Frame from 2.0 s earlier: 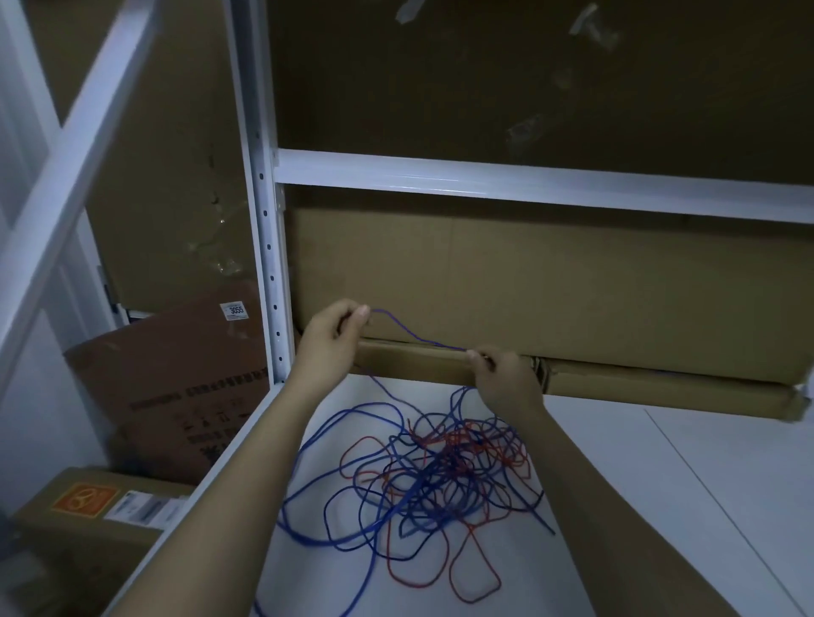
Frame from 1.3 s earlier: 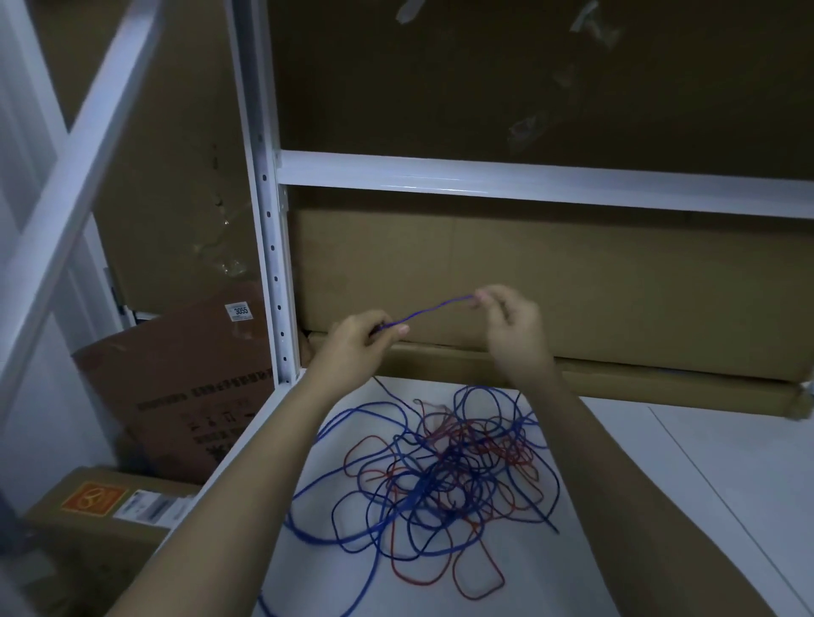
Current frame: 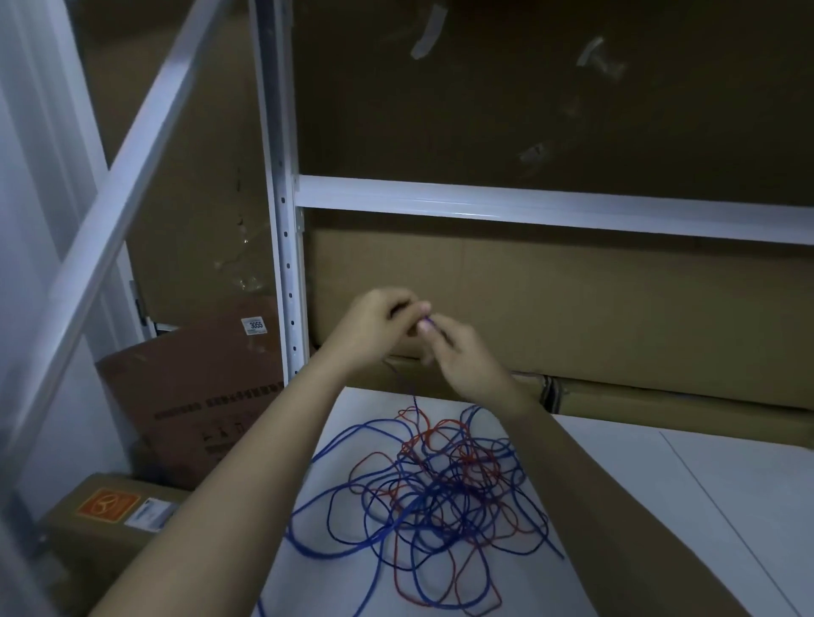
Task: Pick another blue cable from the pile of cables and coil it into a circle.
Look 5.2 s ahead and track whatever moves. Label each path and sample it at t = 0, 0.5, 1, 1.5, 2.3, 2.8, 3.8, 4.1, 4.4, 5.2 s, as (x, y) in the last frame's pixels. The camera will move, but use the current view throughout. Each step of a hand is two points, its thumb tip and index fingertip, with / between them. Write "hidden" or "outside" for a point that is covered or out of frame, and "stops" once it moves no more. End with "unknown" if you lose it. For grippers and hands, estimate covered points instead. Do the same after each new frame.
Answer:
thin blue cable: (429, 322) (438, 229) (412, 320) (409, 362) (386, 443) (405, 469) (355, 451) (380, 444) (381, 439) (348, 397)
left hand: (427, 304)/(420, 328) (369, 248)/(364, 275) (381, 333)/(364, 352) (385, 366)/(387, 389) (380, 396)/(390, 379) (401, 464)/(428, 464) (347, 407)/(364, 392) (379, 443)/(400, 443) (369, 440)/(390, 457) (349, 400)/(368, 392)
right hand: (419, 325)/(405, 332) (519, 224)/(505, 241) (463, 323)/(452, 336) (429, 361)/(416, 366) (411, 493)/(406, 481) (428, 435)/(414, 435) (375, 500)/(372, 491) (403, 432)/(396, 426) (403, 418)/(393, 420) (346, 470)/(346, 467)

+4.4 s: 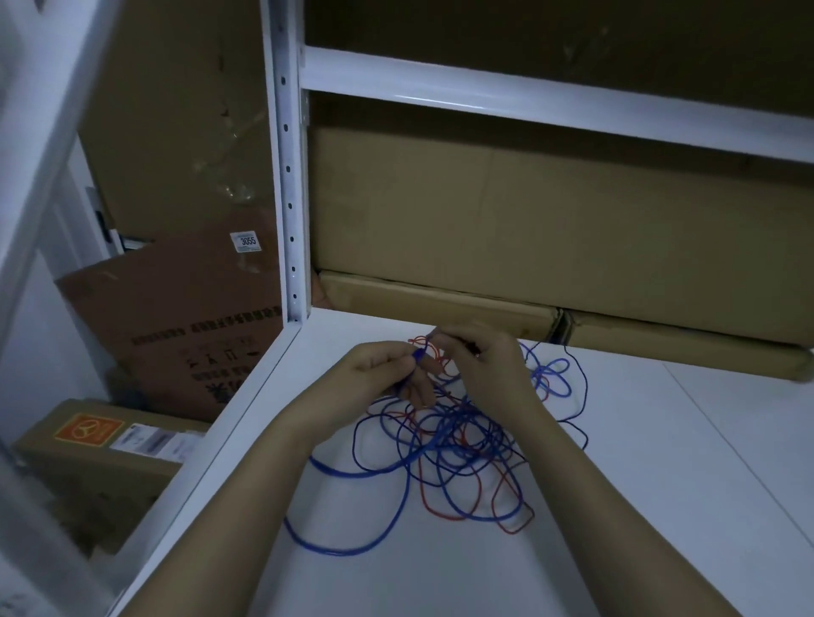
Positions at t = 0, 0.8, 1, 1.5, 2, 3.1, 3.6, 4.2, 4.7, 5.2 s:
thin blue cable: (418, 356) (379, 311) (402, 344) (404, 329) (399, 317) (409, 355) (404, 342) (387, 335) (400, 341) (420, 324)
left hand: (408, 356)/(434, 372) (380, 315)/(399, 308) (396, 345)/(411, 359) (407, 312)/(428, 320) (397, 322)/(418, 319) (411, 325)/(422, 363) (399, 309)/(414, 340) (378, 308)/(411, 319) (404, 317)/(402, 363) (414, 314)/(421, 346)
right hand: (440, 336)/(427, 338) (383, 387)/(375, 386) (417, 365)/(405, 365) (425, 337)/(405, 344) (409, 363)/(403, 369) (428, 326)/(418, 364) (418, 341)/(401, 360) (415, 401)/(391, 364) (416, 328)/(401, 352) (428, 316)/(411, 341)

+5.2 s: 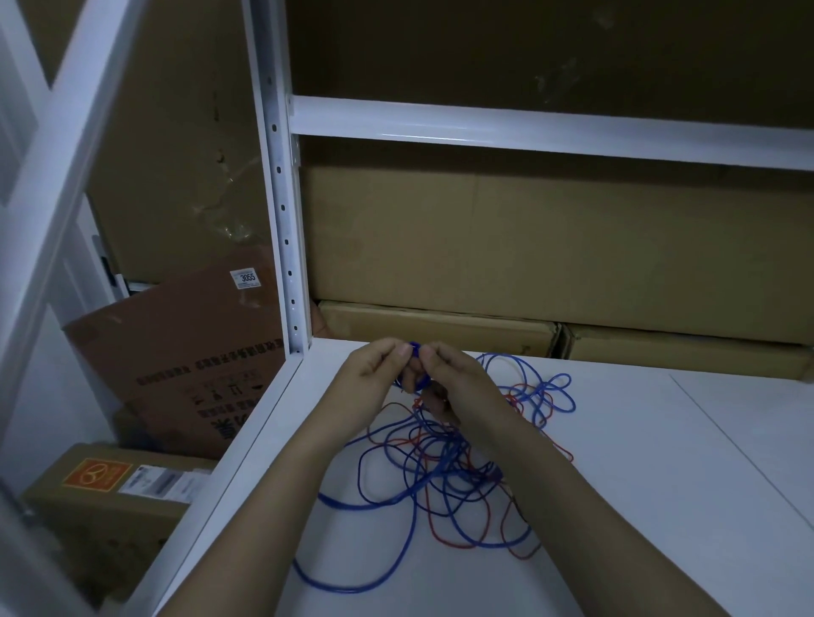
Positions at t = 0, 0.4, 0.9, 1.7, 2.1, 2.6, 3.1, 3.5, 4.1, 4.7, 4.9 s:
thin blue cable: (415, 352) (420, 347) (400, 390) (412, 367) (385, 337) (411, 348) (401, 349) (401, 326) (438, 328) (376, 323) (361, 340)
left hand: (408, 342)/(417, 374) (405, 336)/(413, 362) (410, 367)/(413, 387) (394, 342)/(393, 363) (372, 317)/(393, 324) (410, 342)/(420, 371) (390, 332)/(396, 358) (406, 340)/(398, 357) (386, 339)/(374, 371) (285, 313)/(296, 341) (349, 314)/(353, 347)
right hand: (422, 344)/(406, 369) (421, 346)/(416, 366) (412, 366)/(409, 395) (429, 357)/(424, 372) (410, 391)/(401, 367) (422, 357)/(418, 340) (426, 338)/(431, 348) (413, 391)/(413, 382) (472, 315)/(463, 332) (486, 353)/(488, 363) (482, 359)/(461, 326)

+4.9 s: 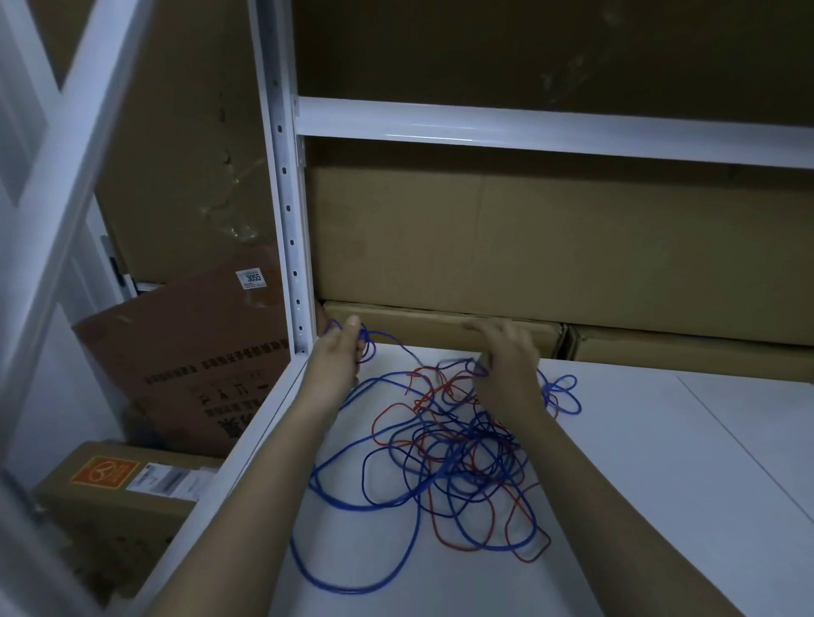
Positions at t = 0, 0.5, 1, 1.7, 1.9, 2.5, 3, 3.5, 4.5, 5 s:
thin blue cable: (365, 341) (406, 349) (427, 374) (416, 382) (422, 399) (424, 370) (432, 348) (421, 351) (396, 329) (379, 326)
left hand: (354, 315)/(357, 347) (403, 323)/(401, 357) (426, 349)/(410, 384) (458, 387)/(422, 402) (438, 369)/(424, 394) (414, 319)/(439, 358) (424, 324)/(429, 364) (414, 330)/(427, 364) (363, 304)/(377, 334) (354, 305)/(364, 327)
right hand: (486, 360)/(466, 327) (439, 363)/(447, 356) (413, 391)/(417, 359) (429, 387)/(416, 378) (431, 380)/(419, 374) (444, 352)/(431, 349) (433, 350)/(425, 368) (439, 347)/(420, 361) (441, 369)/(436, 388) (465, 358)/(466, 364)

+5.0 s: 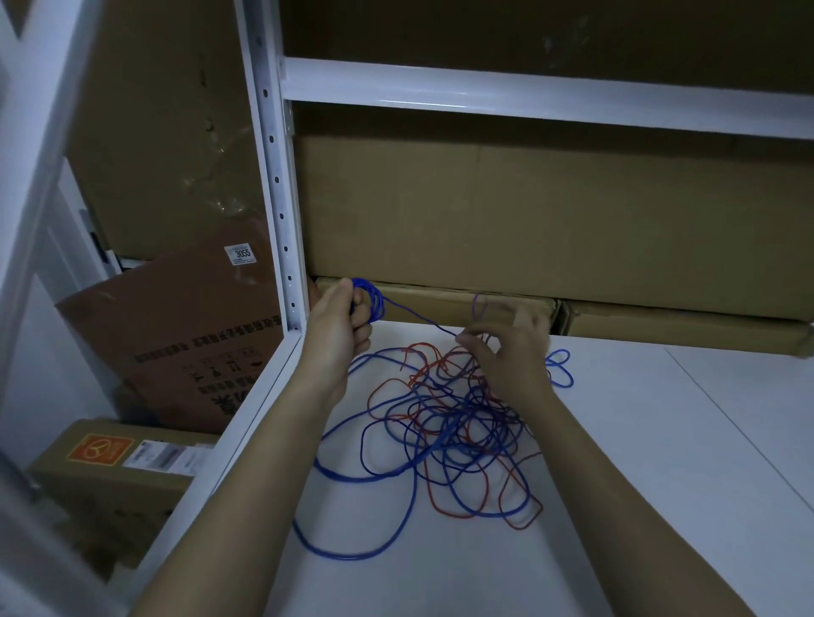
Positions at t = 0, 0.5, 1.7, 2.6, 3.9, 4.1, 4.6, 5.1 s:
thin blue cable: (374, 302) (384, 297) (438, 354) (402, 312) (403, 313) (387, 308) (386, 293) (399, 310)
left hand: (348, 280)/(359, 302) (366, 285)/(385, 315) (430, 314)/(427, 365) (380, 286)/(386, 317) (379, 291)/(392, 316) (371, 284)/(409, 289) (371, 272)/(412, 291) (387, 283)/(417, 297)
right hand: (460, 333)/(462, 339) (445, 364)/(441, 355) (455, 307)/(447, 312) (444, 361)/(433, 317) (474, 323)/(472, 320) (439, 351)/(439, 339) (446, 342)/(439, 345) (425, 370)/(414, 360)

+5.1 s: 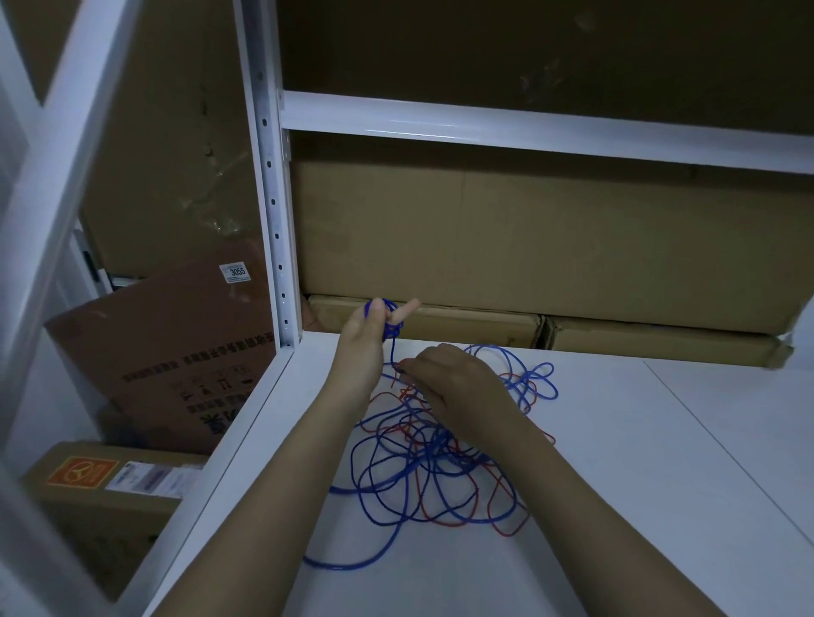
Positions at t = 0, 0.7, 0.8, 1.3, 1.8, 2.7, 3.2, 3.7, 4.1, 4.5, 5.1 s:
thin blue cable: (390, 323) (412, 330) (420, 323) (432, 312) (392, 274) (382, 281) (406, 298) (403, 326) (399, 308) (404, 315) (403, 339)
left hand: (379, 298)/(408, 311) (421, 333)/(407, 356) (429, 328)/(412, 349) (436, 316)/(422, 333) (398, 270)/(388, 290) (385, 272)/(417, 284) (420, 292)/(426, 322) (430, 317)/(410, 349) (396, 283)/(415, 307) (417, 318)/(411, 314) (426, 344)/(400, 362)
right hand: (415, 380)/(405, 371) (455, 348)/(449, 333) (441, 343)/(433, 337) (446, 332)/(452, 335) (484, 311)/(468, 323) (416, 335)/(419, 336) (420, 341)/(410, 343) (450, 313)/(446, 325) (419, 362)/(413, 362) (430, 377)/(419, 371) (489, 300)/(490, 301)

